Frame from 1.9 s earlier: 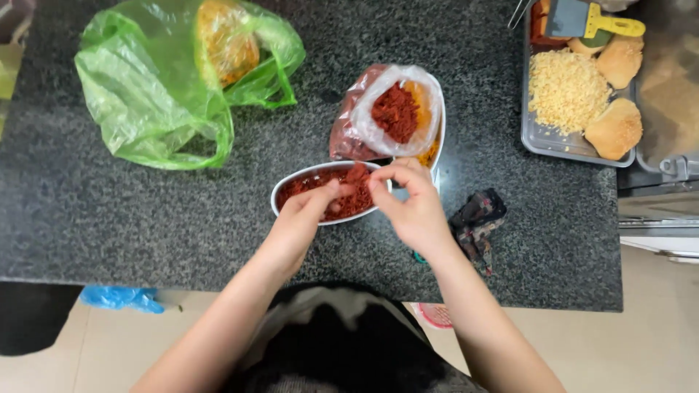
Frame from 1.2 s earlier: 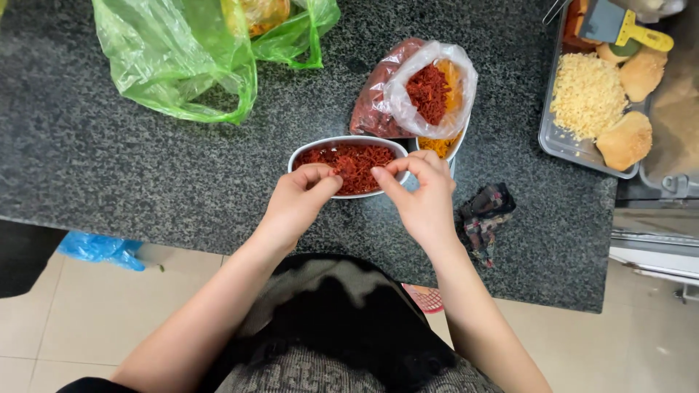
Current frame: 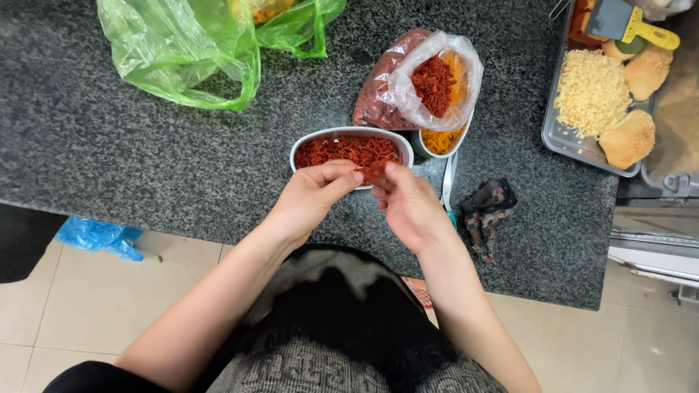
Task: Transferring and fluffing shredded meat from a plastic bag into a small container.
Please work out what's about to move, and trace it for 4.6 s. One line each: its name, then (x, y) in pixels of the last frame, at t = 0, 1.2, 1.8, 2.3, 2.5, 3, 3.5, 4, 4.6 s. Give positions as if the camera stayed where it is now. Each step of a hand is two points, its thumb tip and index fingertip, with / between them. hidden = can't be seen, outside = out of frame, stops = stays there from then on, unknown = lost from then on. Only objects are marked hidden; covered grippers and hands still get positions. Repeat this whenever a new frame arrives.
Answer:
clump of red shredded meat: (374, 172) (391, 170) (391, 172) (398, 169) (400, 170) (398, 168) (385, 164) (384, 170) (394, 170)
left hand: (357, 177)/(363, 174) (347, 167)/(354, 170) (358, 163)/(355, 173) (356, 151)/(351, 163) (364, 153)/(352, 157) (354, 161)/(360, 154) (379, 176)/(375, 170) (361, 180)/(360, 169) (351, 172)/(349, 164)
right hand: (386, 162)/(380, 172) (400, 158)/(391, 174) (402, 162)/(393, 177) (408, 162)/(399, 176) (410, 162)/(402, 176) (405, 163)/(404, 177) (391, 162)/(387, 158) (388, 170)/(387, 165) (399, 168)/(394, 170)

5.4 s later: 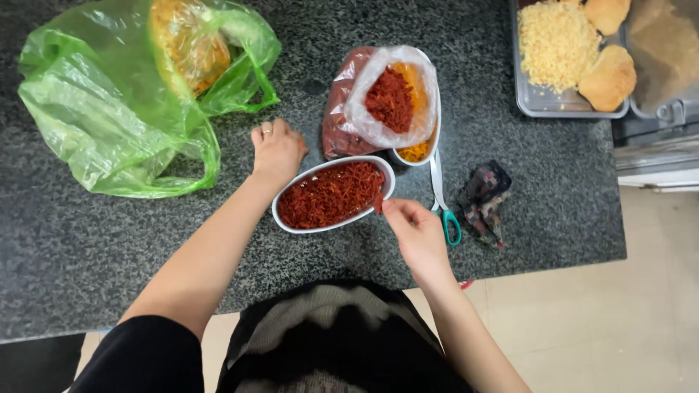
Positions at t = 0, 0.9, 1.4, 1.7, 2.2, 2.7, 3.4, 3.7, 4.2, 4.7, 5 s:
clump of red shredded meat: (378, 204) (346, 192) (347, 194) (349, 203) (347, 203) (342, 209) (356, 205) (354, 207) (341, 216) (367, 190) (362, 189)
left hand: (304, 150)/(295, 146) (342, 203)/(337, 196) (343, 200)/(343, 199) (341, 207)/(347, 205) (333, 201)/(336, 204) (335, 209)/(337, 208) (337, 214)/(337, 213) (341, 218)/(335, 216) (344, 222)/(335, 226) (319, 210)/(308, 216) (323, 211)/(311, 217)
right hand: (382, 206)/(379, 208) (349, 196)/(349, 191) (350, 193)/(346, 189) (354, 202)/(353, 202) (353, 202)/(368, 203) (345, 214)/(344, 208) (364, 200)/(357, 198) (357, 203)/(355, 198) (342, 217)/(343, 209) (372, 188)/(369, 193) (363, 190)/(362, 188)

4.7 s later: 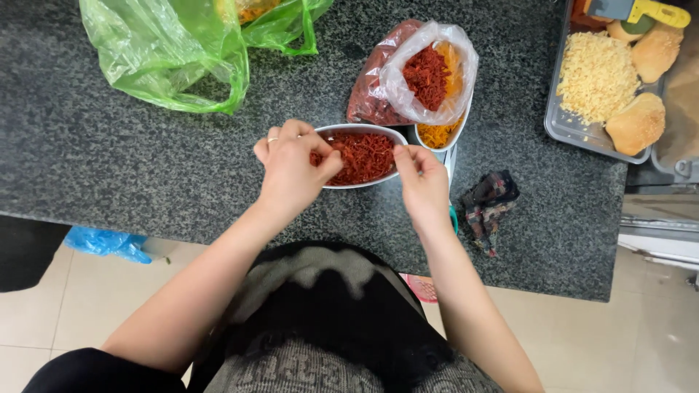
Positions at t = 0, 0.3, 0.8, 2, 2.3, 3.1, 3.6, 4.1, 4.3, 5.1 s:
clump of red shredded meat: hidden hidden hidden (416, 75) (414, 67) (401, 103) (364, 134) (372, 142) stops
left hand: (341, 157)/(328, 160) (344, 162)/(331, 165) (305, 165)/(307, 150) (387, 105)/(394, 98) (388, 64)/(389, 61) (399, 120)/(395, 120) (352, 139)/(362, 149) (367, 139)/(370, 156) (357, 140)/(366, 153) (363, 146)/(365, 132)
right hand: (397, 150)/(392, 155) (386, 156)/(385, 155) (361, 170)/(348, 170) (421, 74)/(421, 59) (420, 81)/(429, 71) (414, 117)/(410, 116) (383, 138)/(385, 129) (380, 141)/(375, 133) (388, 145)/(387, 136) (383, 148)/(386, 141)

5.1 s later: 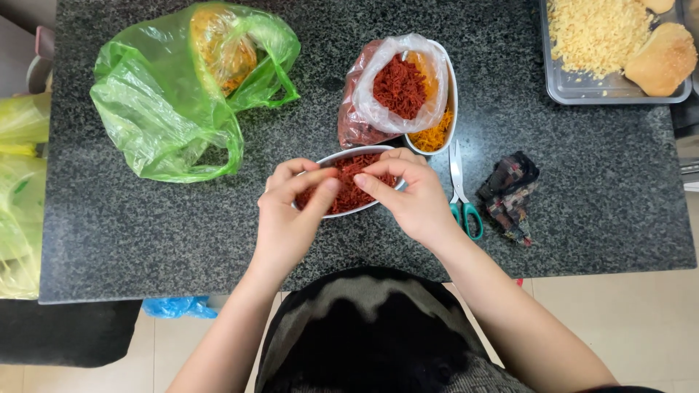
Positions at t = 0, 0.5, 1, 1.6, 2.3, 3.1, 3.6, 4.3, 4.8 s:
left hand: (336, 186)/(335, 174) (339, 193)/(341, 189) (344, 193)/(341, 185) (342, 190)/(343, 180) (338, 188)/(346, 190) (333, 182)/(338, 186) stops
right hand: (356, 183)/(360, 175) (360, 187)/(363, 170) (354, 184)/(352, 176) (360, 181)/(358, 166) (352, 182)/(343, 167) (358, 180)/(355, 172) (353, 188)/(352, 185) (372, 175)/(375, 168) (361, 180)/(359, 169)

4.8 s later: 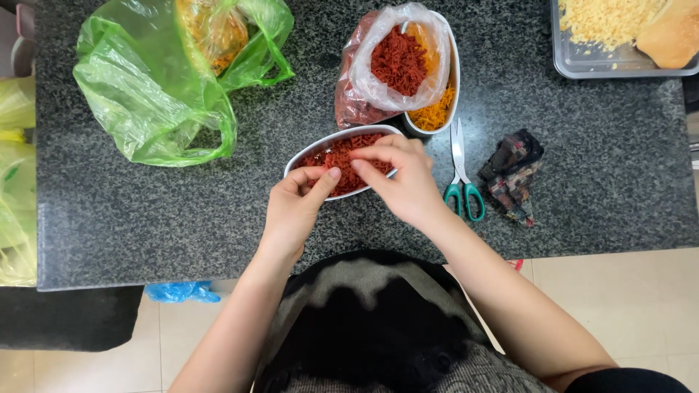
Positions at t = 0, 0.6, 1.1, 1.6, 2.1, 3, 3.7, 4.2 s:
clump of red shredded meat: (342, 166) (339, 171) (338, 176) (341, 170) (336, 173) (358, 172) (394, 156) (381, 142)
left hand: (338, 173)/(333, 176) (341, 181)/(334, 175) (334, 189)/(333, 181) (330, 189)/(334, 181) (329, 182)/(330, 176) (331, 180)/(336, 188) (394, 82)/(379, 84) (366, 145)/(367, 143)
right hand: (355, 167)/(353, 155) (350, 181)/(345, 170) (346, 180)/(343, 176) (361, 157)/(358, 162) (342, 183)/(347, 168) (371, 166)/(367, 170) (400, 154)/(398, 167) (389, 144)/(384, 150)

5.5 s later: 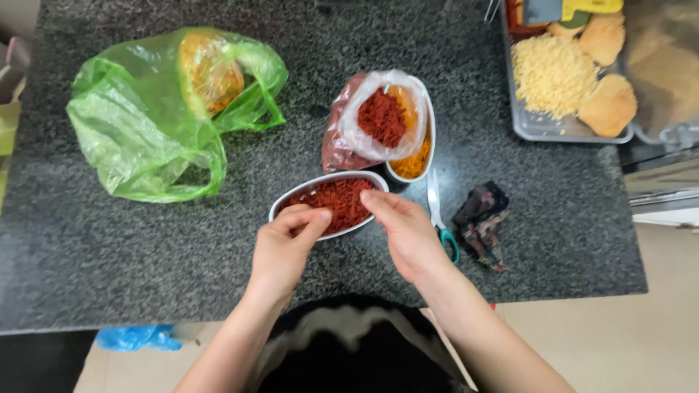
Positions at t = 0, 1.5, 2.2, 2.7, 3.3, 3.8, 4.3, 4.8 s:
clump of red shredded meat: (347, 205) (334, 219) (339, 209) (335, 215) (333, 210) (333, 203) (330, 213) (337, 206)
right hand: (362, 194)/(359, 194) (335, 220)/(338, 214) (357, 215)/(351, 209) (342, 225)/(338, 216) (343, 216)/(335, 212) (347, 196)/(345, 194) (334, 217)/(337, 209) (350, 199)/(353, 192)

